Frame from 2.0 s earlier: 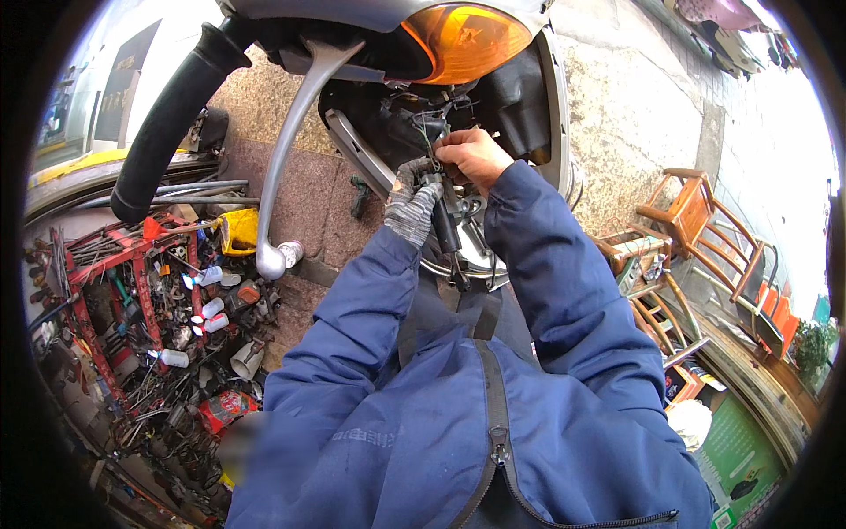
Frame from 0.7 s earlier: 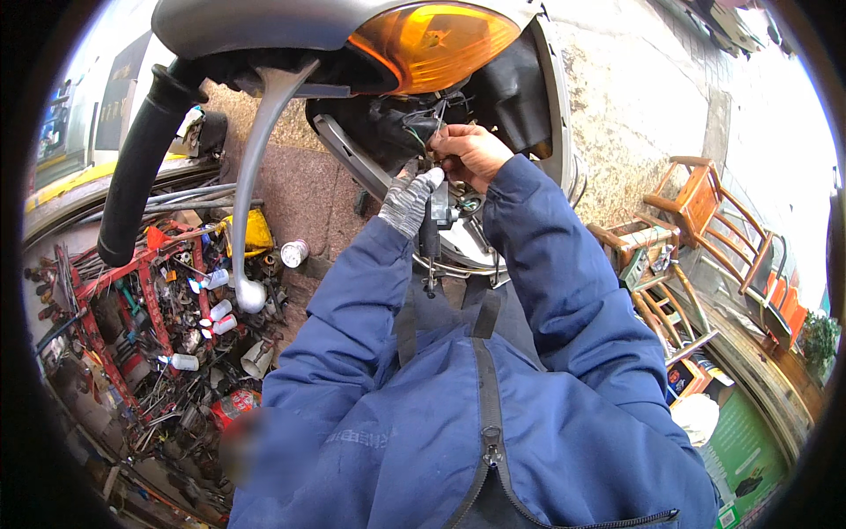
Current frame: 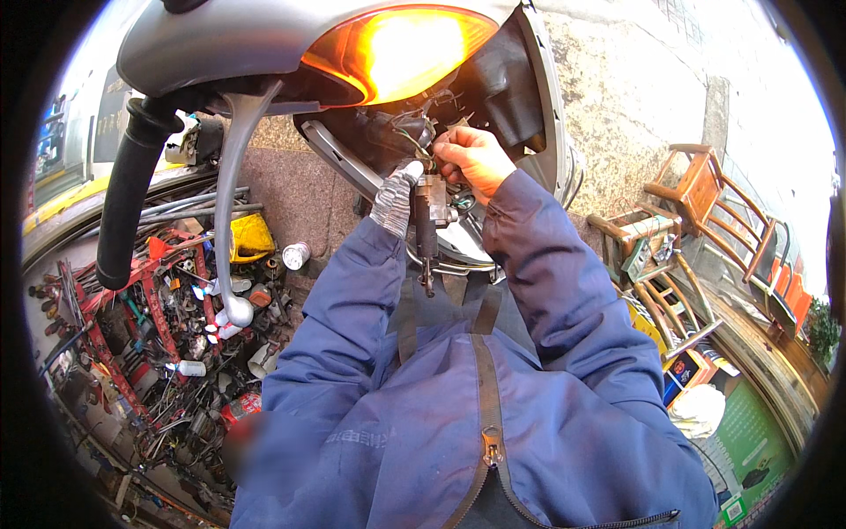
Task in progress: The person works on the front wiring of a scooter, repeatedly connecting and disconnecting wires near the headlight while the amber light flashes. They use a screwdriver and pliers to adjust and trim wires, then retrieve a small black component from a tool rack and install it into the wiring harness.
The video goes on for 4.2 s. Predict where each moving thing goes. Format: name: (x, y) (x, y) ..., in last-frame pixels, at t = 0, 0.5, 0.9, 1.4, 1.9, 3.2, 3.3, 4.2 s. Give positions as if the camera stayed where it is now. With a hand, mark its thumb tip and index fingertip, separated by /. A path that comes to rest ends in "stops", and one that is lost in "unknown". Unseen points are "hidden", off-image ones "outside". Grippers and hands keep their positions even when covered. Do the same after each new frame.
white zip tie: (452, 131) (447, 143) (447, 150) (452, 154) (454, 159) (457, 163) (457, 163) (448, 165)
right hand: (435, 147)/(436, 150) (435, 154)/(434, 157) (437, 159)/(434, 160) (435, 167)/(435, 162) (431, 172)/(435, 170) (441, 167)/(438, 165) (440, 170)/(437, 166) (431, 171)/(432, 167)

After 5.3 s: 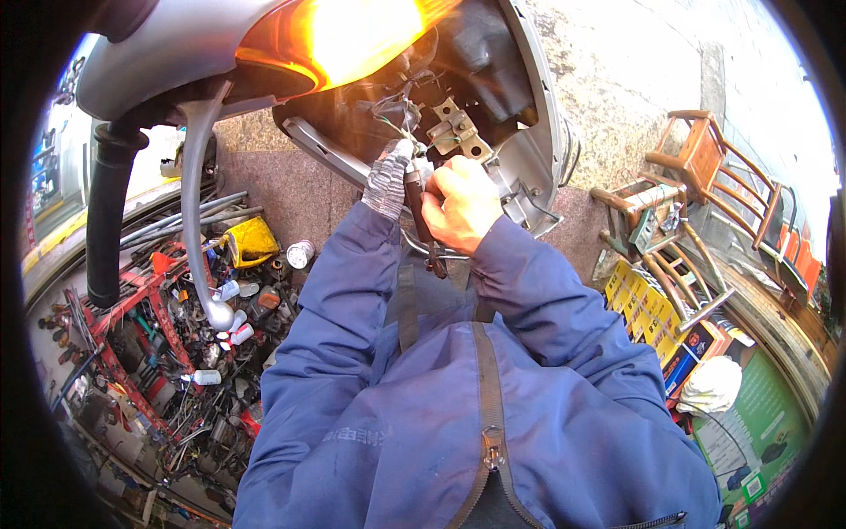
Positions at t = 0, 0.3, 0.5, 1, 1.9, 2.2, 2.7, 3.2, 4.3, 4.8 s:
black and metal ignition lock assembly: (418, 192) (418, 190) (419, 189) (413, 190) (400, 193) (409, 189) (413, 195) (407, 198) (411, 189) (412, 189)
white zip tie: (435, 145) (451, 142) (462, 139) (494, 133) (458, 115) (472, 124) hidden hidden hidden hidden
left hand: (403, 142)/(417, 145) (405, 142)/(419, 147) (406, 145)/(423, 151) (391, 138)/(416, 152) (402, 164)/(415, 158) (406, 171)/(408, 166) (411, 171)/(411, 162) (410, 165)/(405, 159) (418, 161)/(410, 156) (434, 151)/(435, 157)
right hand: (432, 197)/(439, 192) (436, 206)/(441, 197) (446, 212)/(448, 211) (517, 202)/(509, 188) (398, 151)/(404, 156) (408, 154)/(411, 153) (409, 159)/(413, 158) (407, 163)/(410, 162) (402, 146)/(398, 140) (421, 144)/(407, 134)

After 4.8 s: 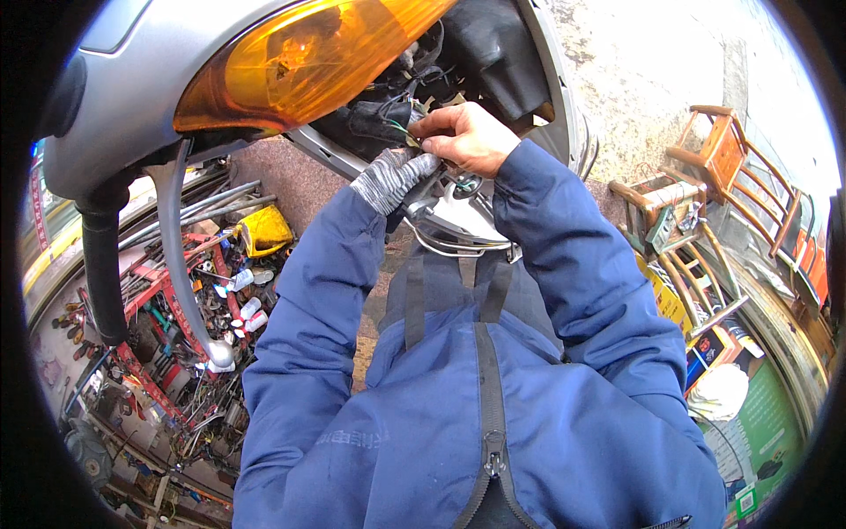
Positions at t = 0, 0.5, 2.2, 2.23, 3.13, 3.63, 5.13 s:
black and metal ignition lock assembly: (419, 194) (417, 198) (386, 208) (385, 208) (398, 186) stops
white zip tie: hidden hidden (416, 161) (415, 161) (427, 143) (442, 119) (376, 118)
left hand: (441, 156)/(444, 159) (431, 150)/(448, 163) (360, 156)/(403, 167) (358, 157)/(400, 165) (356, 148)/(381, 135) (354, 153)/(391, 149) (375, 142)/(398, 130)
right hand: (427, 148)/(413, 136) (446, 163)/(426, 144) (435, 175)/(425, 161) (431, 176)/(423, 164) (407, 211)/(415, 179) (419, 201)/(423, 159) (399, 180)/(381, 142)

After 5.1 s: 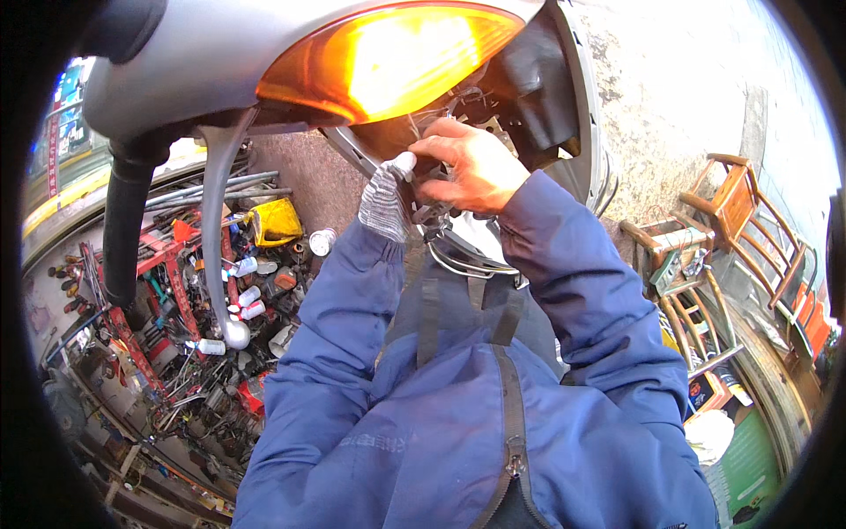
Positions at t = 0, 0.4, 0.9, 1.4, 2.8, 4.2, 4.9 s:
black and metal ignition lock assembly: (430, 196) (430, 196) (430, 202) (428, 200) (433, 197) (446, 202) (444, 201)
white zip tie: (416, 128) (424, 124) (435, 119) (435, 117) (444, 114) (445, 112) (449, 109)
left hand: (410, 152)/(433, 144) (418, 168)/(441, 156) (431, 186)/(440, 160) (445, 190)/(444, 165) (435, 152)/(440, 163) (444, 158)/(449, 170) (440, 162)/(449, 166)
right hand: (430, 192)/(417, 152) (435, 188)/(428, 146) (444, 189)/(441, 148) (444, 188)/(439, 147) (450, 161)/(442, 145) stops

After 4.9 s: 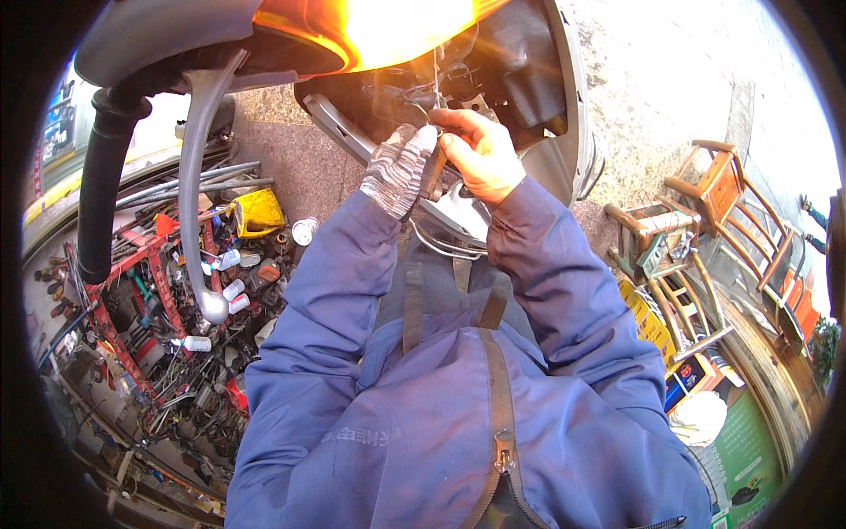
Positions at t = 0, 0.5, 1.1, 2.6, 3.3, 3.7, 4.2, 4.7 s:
black and metal ignition lock assembly: (431, 176) (428, 176) (431, 175) (431, 175) (432, 176) (419, 177) (413, 172) (413, 171)
white zip tie: (436, 82) (434, 85) (433, 84) (433, 80) (449, 78) (436, 101) stops
left hand: (426, 136)/(435, 140) (422, 138)/(435, 141) (434, 138)/(437, 138) (441, 124)/(448, 130) (439, 129)/(456, 138) (439, 132)/(460, 145) (419, 117)/(440, 130) (431, 118)/(444, 133)
right hand: (441, 138)/(431, 116) (444, 139)/(433, 119) (443, 138)/(433, 123) (450, 138)/(436, 120) (455, 135)/(446, 118) (444, 141)/(439, 133) (444, 143)/(439, 134) (447, 136)/(442, 127)

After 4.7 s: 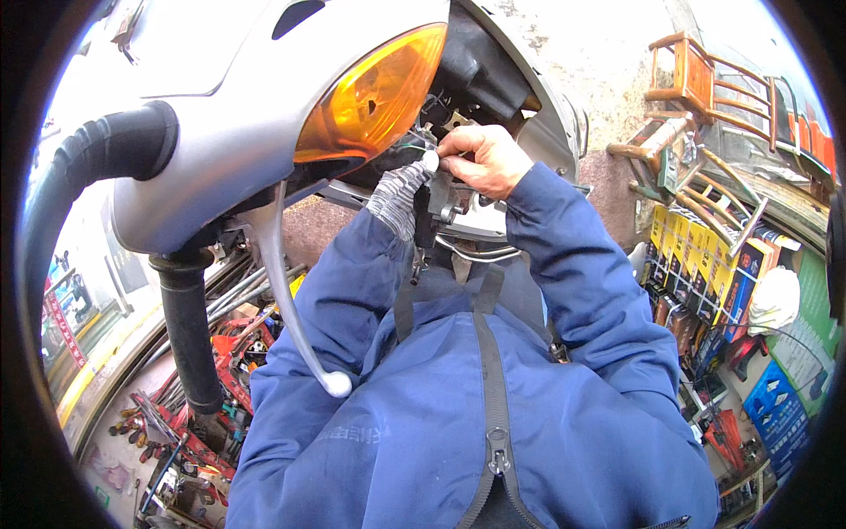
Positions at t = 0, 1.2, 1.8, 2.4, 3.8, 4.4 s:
black and metal ignition lock assembly: (434, 205) (448, 172) stops
white zip tie: (423, 143) (460, 202) (442, 192) (437, 185) (444, 187) (455, 189)
left hand: (427, 154)/(443, 161) (422, 131)/(446, 143) (416, 132)/(441, 140) (414, 132)/(438, 139) (415, 139)/(437, 141) (415, 141)/(437, 141)
right hand: (447, 164)/(440, 158) (488, 255)/(477, 247) (457, 251)/(445, 237) (466, 240)/(456, 224) (466, 229)/(469, 231) (471, 222)/(473, 224)

